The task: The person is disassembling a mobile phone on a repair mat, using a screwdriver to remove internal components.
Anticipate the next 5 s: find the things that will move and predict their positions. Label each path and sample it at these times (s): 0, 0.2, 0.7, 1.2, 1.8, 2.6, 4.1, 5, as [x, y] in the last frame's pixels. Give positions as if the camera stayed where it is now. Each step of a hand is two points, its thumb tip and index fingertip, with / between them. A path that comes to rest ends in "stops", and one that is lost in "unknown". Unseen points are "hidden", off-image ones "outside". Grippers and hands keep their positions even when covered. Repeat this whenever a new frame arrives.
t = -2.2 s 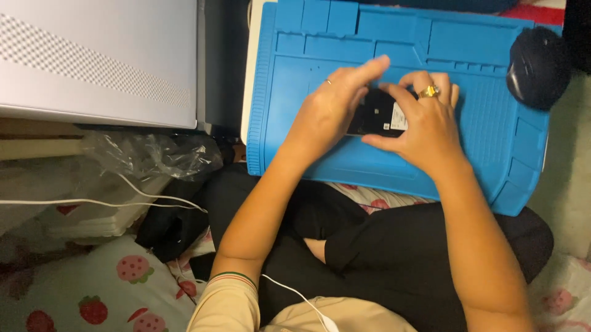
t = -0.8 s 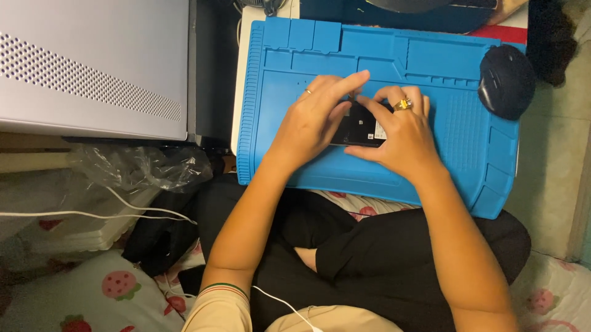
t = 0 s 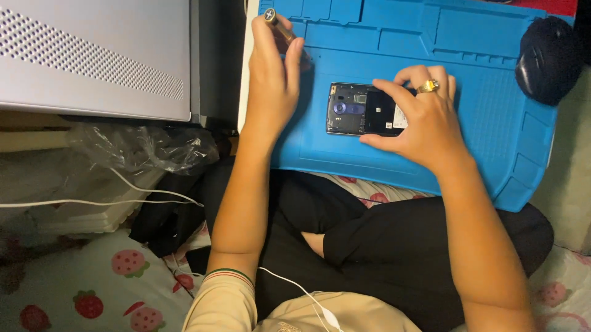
gold precision screwdriver: [285, 34] [283, 34] [298, 42] [317, 73] [331, 79] hidden [340, 85] [272, 56]
left hand: [294, 39]/[291, 32] [292, 37]/[288, 32] [309, 52]/[302, 36] [326, 83]/[304, 45] [340, 91]/[325, 52] [354, 99]/[368, 77] [342, 92]/[341, 60] [279, 57]/[276, 54]

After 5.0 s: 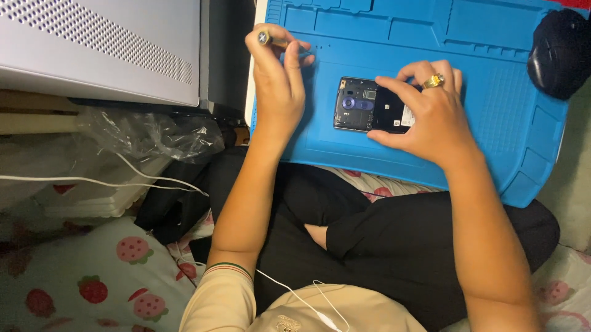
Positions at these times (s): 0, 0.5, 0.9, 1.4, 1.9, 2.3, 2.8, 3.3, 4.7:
gold precision screwdriver: [282, 43] [267, 44] [314, 52] [316, 51] [323, 55] [341, 67] [364, 81] hidden [374, 92]
left hand: [289, 45]/[286, 41] [279, 41]/[276, 43] [322, 61]/[316, 37] [325, 60]/[311, 23] [331, 65]/[313, 24] [351, 78]/[337, 37] [365, 93]/[362, 51] [375, 105]/[396, 85] [373, 101]/[385, 66]

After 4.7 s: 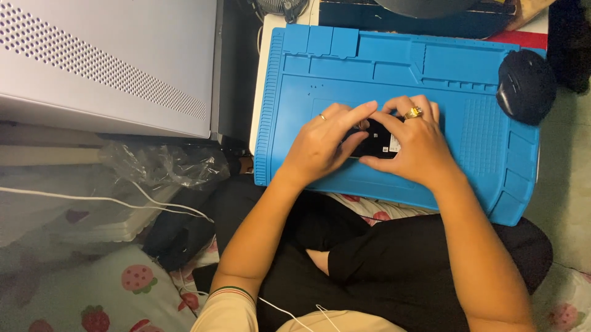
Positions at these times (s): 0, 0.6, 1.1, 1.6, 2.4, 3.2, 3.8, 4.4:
gold precision screwdriver: [362, 124] [301, 91] [291, 91] [294, 92] [302, 94] [321, 99] [333, 108] [337, 117]
left hand: [363, 132]/[369, 103] [310, 90]/[308, 86] [300, 89]/[299, 88] [303, 90]/[302, 87] [313, 96]/[308, 81] [328, 107]/[318, 76] [332, 116]/[336, 89] [342, 122]/[351, 103]
right hand: [364, 161]/[369, 118] [364, 159]/[367, 116] [364, 159]/[366, 115] [364, 159]/[366, 116] [363, 158]/[372, 110] [363, 150]/[381, 106] stops

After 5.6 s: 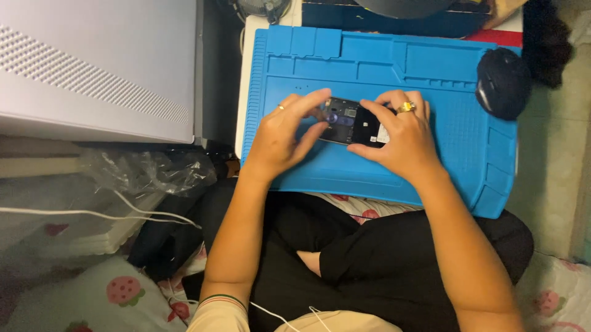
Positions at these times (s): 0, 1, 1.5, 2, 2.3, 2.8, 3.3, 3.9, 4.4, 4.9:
gold precision screwdriver: [321, 111] [280, 99] [286, 99] [278, 108] [279, 103] [335, 114] [349, 120] hidden hidden [352, 124]
left hand: [323, 120]/[325, 91] [294, 91]/[284, 94] [297, 94]/[289, 95] [292, 106]/[289, 102] [294, 101]/[287, 97] [344, 125]/[331, 90] [351, 133]/[349, 102] [355, 134]/[368, 113] [353, 132]/[364, 109] [354, 134]/[362, 106]

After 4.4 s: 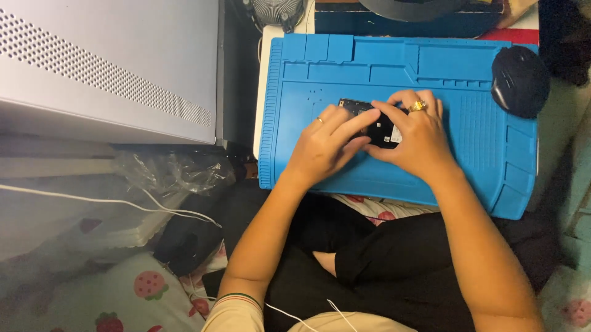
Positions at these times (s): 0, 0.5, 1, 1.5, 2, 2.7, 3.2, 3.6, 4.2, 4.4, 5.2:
black mobile phone: [383, 125] [383, 126] [383, 126] [382, 126] [383, 127] [382, 126] [383, 127] [383, 128] [386, 128] [386, 128] [418, 105]
gold precision screwdriver: hidden [364, 127] [323, 105] [299, 96] [291, 98] [298, 98] [300, 98] [284, 98] [289, 97] [289, 96] [351, 121]
left hand: [365, 135]/[375, 113] [366, 137]/[373, 109] [337, 109]/[314, 77] [310, 95]/[305, 93] [303, 94]/[298, 93] [310, 97]/[305, 93] [311, 97]/[306, 93] [297, 97]/[294, 94] [302, 97]/[298, 93] [302, 96]/[298, 93] [371, 140]/[349, 136]
right hand: [368, 148]/[375, 107] [368, 146]/[374, 108] [367, 147]/[374, 108] [367, 148]/[375, 108] [368, 148]/[376, 108] [368, 147]/[375, 109] [368, 149]/[375, 108] [367, 152]/[375, 102] [366, 153]/[377, 100] [368, 154]/[379, 101] [401, 115]/[426, 82]

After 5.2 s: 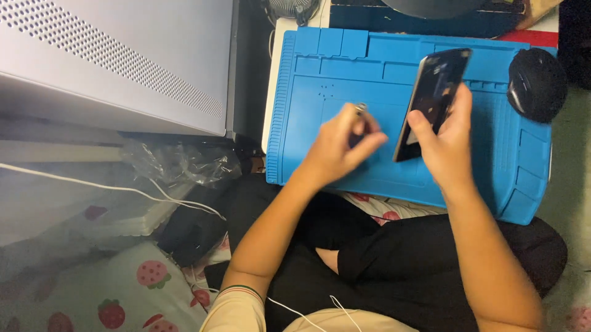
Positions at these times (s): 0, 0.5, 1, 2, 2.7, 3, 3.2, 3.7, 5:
black mobile phone: [431, 103] [414, 103] [413, 103] [406, 127] [399, 132] stops
gold precision screwdriver: [362, 117] [332, 108] [330, 107] [345, 113] [308, 103] [291, 104] [289, 97] stops
left hand: [381, 137]/[360, 132] [357, 113]/[339, 121] [358, 116]/[334, 117] [365, 129]/[348, 126] [313, 100]/[325, 114] [292, 99]/[311, 105] [283, 94]/[305, 99] [287, 94]/[309, 99] [301, 93]/[307, 89]
right hand: [414, 112]/[441, 80] [447, 101]/[443, 89] [450, 100]/[453, 92] [378, 154]/[386, 100] [374, 156]/[378, 115] [358, 153]/[365, 116] stops

